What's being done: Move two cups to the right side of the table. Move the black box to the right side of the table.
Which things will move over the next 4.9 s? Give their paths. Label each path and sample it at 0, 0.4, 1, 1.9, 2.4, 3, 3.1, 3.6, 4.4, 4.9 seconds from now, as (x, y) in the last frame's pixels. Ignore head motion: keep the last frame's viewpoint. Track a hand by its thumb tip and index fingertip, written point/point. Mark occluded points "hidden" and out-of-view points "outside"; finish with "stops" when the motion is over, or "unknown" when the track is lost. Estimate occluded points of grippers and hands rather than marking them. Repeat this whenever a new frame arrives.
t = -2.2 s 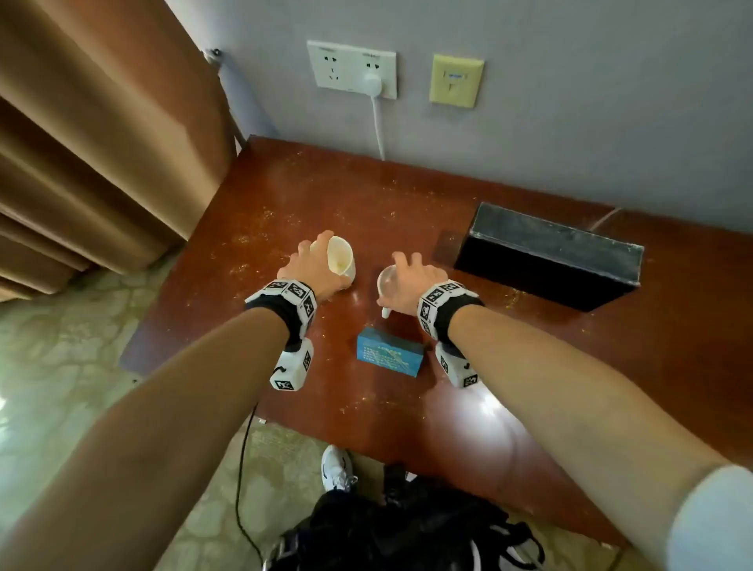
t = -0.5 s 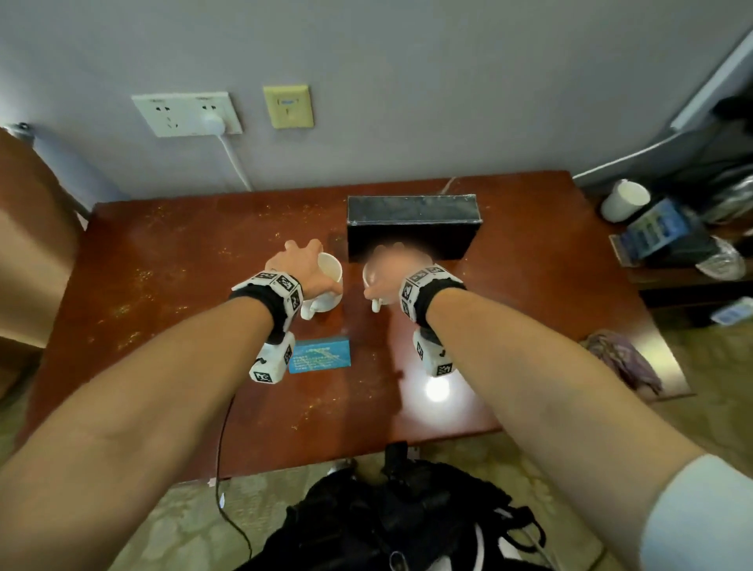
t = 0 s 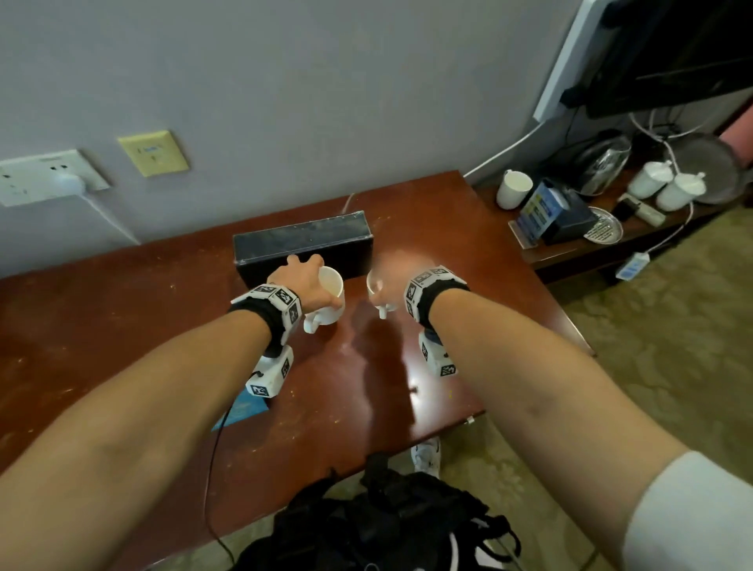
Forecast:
large white mug: (328, 294) (399, 269) (421, 230) (434, 204) (437, 197) stops
small white cup: (380, 288) (450, 253) (469, 222) (467, 200) stops
black box: (304, 248) (304, 248) (304, 248) (304, 248) (304, 248) (304, 248) (304, 248) (288, 252) (315, 238) (421, 239)
left hand: (341, 305)/(320, 266) (418, 271)/(393, 240) (443, 230)/(417, 205) (450, 204)/(432, 183) (451, 200)/(426, 172) (370, 202)/(349, 175) (343, 214)/(322, 185) (273, 256)/(252, 224) (299, 245)/(279, 206) (417, 233)/(390, 198)
right hand: (372, 299)/(382, 270) (443, 264)/(444, 237) (463, 229)/(462, 206) (465, 207)/(464, 186) (470, 204)/(468, 182) (404, 203)/(400, 179) (379, 217)/(371, 191) (309, 255)/(297, 221) (336, 246)/(330, 210) (444, 245)/(445, 211)

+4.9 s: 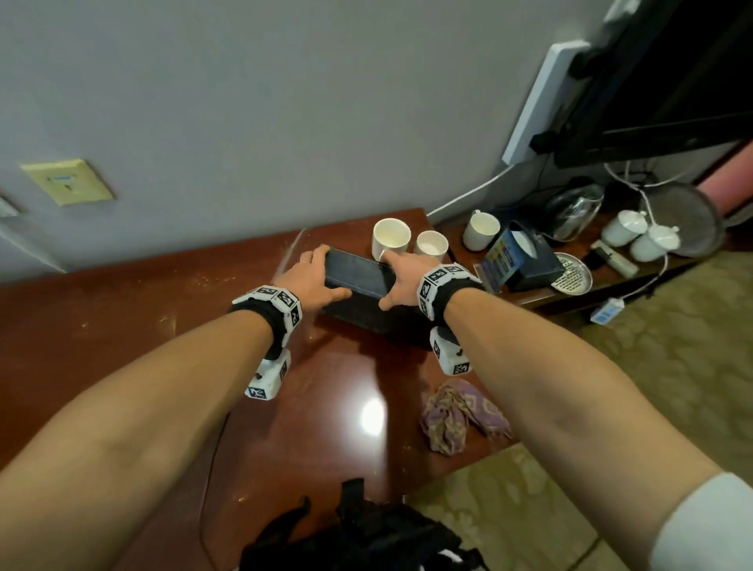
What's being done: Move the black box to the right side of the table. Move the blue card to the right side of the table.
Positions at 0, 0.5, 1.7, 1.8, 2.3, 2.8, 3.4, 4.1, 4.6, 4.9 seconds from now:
black box: (361, 291) (428, 292) (453, 293) stops
blue card: (135, 478) (135, 478) (135, 478) (135, 478) (135, 478) (138, 476) (235, 394) (418, 354) (427, 348) (428, 349)
left hand: (350, 290)/(325, 246) (419, 289)/(395, 249) (319, 308)/(303, 283) (279, 321)/(263, 297) (102, 436)/(89, 410) (83, 493)/(91, 481) (200, 394)/(204, 389) (399, 335)/(392, 333) (413, 336)/(409, 317) (393, 339)/(389, 320)
right hand: (377, 306)/(385, 265) (444, 310)/(456, 275) (362, 303)/(364, 265) (325, 318)/(325, 274) (190, 418)/(180, 372) (132, 467)/(133, 453) (244, 380)/(243, 377) (442, 347)/(438, 338) (451, 348)/(453, 340) (444, 352)/(455, 337)

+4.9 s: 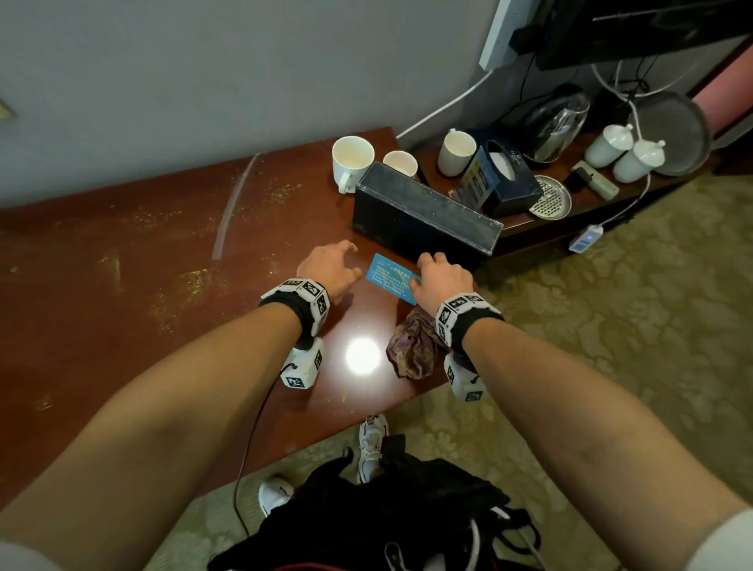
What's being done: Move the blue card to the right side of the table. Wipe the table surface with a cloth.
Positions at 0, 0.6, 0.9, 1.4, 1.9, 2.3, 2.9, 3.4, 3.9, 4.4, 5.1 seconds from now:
purple patterned cloth: (414, 345) (414, 345) (413, 351) (415, 348) (429, 348) (408, 351) (374, 354) (363, 329) (365, 366) (343, 381) (336, 386)
left hand: (357, 267)/(353, 247) (352, 321)/(353, 295) (382, 333)/(380, 306) (398, 350)/(388, 324) (376, 360)/(368, 320) (337, 368)/(329, 324) (310, 385)/(304, 335) (309, 387)/(288, 347) (299, 405)/(281, 360) (288, 412)/(261, 366) (277, 430)/(248, 377)
right hand: (411, 277)/(423, 262) (410, 326)/(413, 298) (402, 349)/(408, 310) (403, 359)/(404, 320) (395, 363)/(402, 321) (369, 370)/(372, 331) (345, 390)/(336, 354) (328, 351)/(324, 317) (334, 405)/(325, 368) (314, 424)/(301, 389) (297, 429)/(298, 397)

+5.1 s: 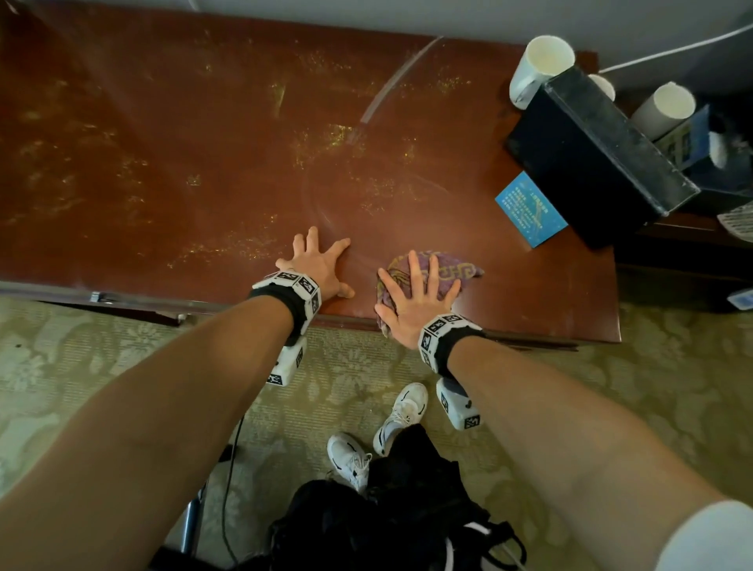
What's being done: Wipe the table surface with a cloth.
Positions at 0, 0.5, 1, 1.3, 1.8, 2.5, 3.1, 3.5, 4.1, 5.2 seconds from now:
purple patterned cloth: (424, 280) (412, 233) (423, 229) (415, 175) (407, 202) (396, 276) (369, 265) (402, 258) (421, 148) (399, 220)
left hand: (353, 294)/(348, 238) (355, 287)/(346, 236) (358, 271)/(353, 209) (357, 271)/(350, 209) (346, 273)/(333, 219) (320, 295)/(313, 250) (320, 296)/(313, 248) (325, 280)/(320, 228) (337, 249)/(328, 187) (334, 253)/(328, 190)
right hand: (372, 300)/(381, 278) (366, 250)/(371, 220) (376, 243)/(387, 212) (368, 187)/(380, 161) (362, 221)/(371, 190) (356, 303)/(357, 269) (323, 293)/(329, 255) (360, 276)/(366, 244) (379, 158)/(389, 133) (353, 233)/(362, 205)

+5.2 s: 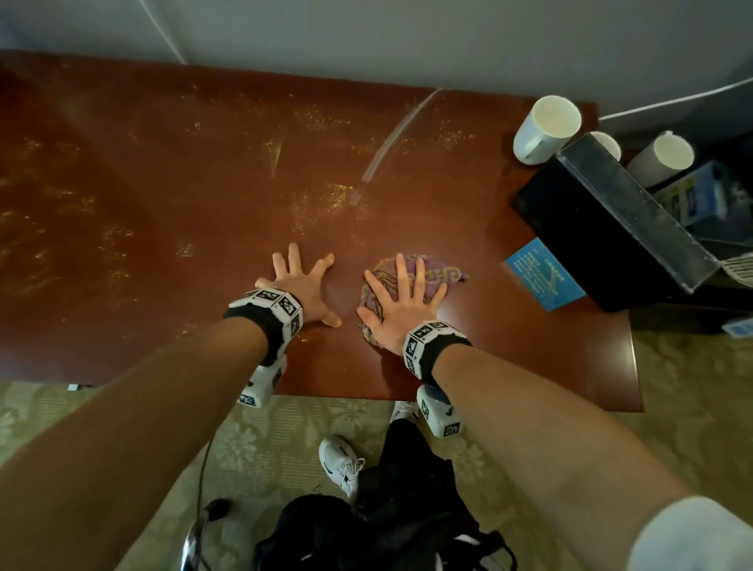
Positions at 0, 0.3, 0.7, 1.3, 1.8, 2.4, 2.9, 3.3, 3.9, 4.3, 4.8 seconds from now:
purple patterned cloth: (407, 287) (402, 262) (392, 206) (382, 296) (381, 266) (355, 206) (360, 312) (365, 344) (345, 216) (342, 220) (332, 321)
left hand: (340, 327)/(330, 256) (338, 327)/(329, 254) (338, 327)/(329, 254) (336, 298)/(338, 251) (392, 277)/(384, 238) (364, 214)/(356, 184) (374, 337)/(363, 287) (378, 373)/(372, 317) (362, 228)/(345, 196) (359, 232)/(342, 199) (353, 338)/(336, 295)
right hand: (359, 305)/(366, 271) (357, 281)/(363, 248) (349, 224)/(356, 195) (376, 298)/(377, 259) (414, 251)/(424, 216) (411, 231)/(420, 204) (415, 280)/(416, 252) (413, 284)/(416, 255) (394, 227)/(398, 203) (392, 230)/(396, 204) (376, 268)/(380, 239)

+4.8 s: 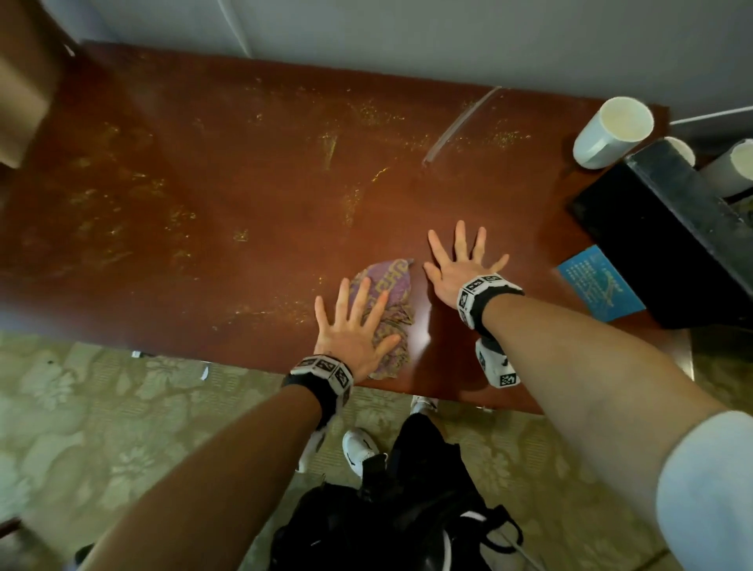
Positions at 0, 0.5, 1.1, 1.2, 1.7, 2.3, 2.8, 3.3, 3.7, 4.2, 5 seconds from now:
purple patterned cloth: (379, 314) (381, 234) (375, 215) (373, 232) (383, 320) (379, 230) (393, 327) (371, 344) (332, 275) (318, 221) (310, 332)
left hand: (399, 333)/(384, 290) (399, 245)/(380, 214) (395, 227)/(374, 196) (394, 246)/(372, 214) (402, 339)/(387, 295) (396, 237)/(377, 199) (415, 343)/(402, 297) (391, 364)/(379, 314) (352, 285)/(335, 247) (339, 229)/(321, 195) (330, 352)/(327, 306)
right hand: (425, 265)/(431, 237) (426, 252)/(426, 225) (424, 253)/(427, 225) (424, 253)/(427, 226) (421, 263)/(426, 233) (421, 265)/(424, 233) (440, 299)/(440, 270) (425, 300)/(426, 269) (387, 260)/(394, 230) (382, 245)/(390, 213) (377, 277)/(375, 250)

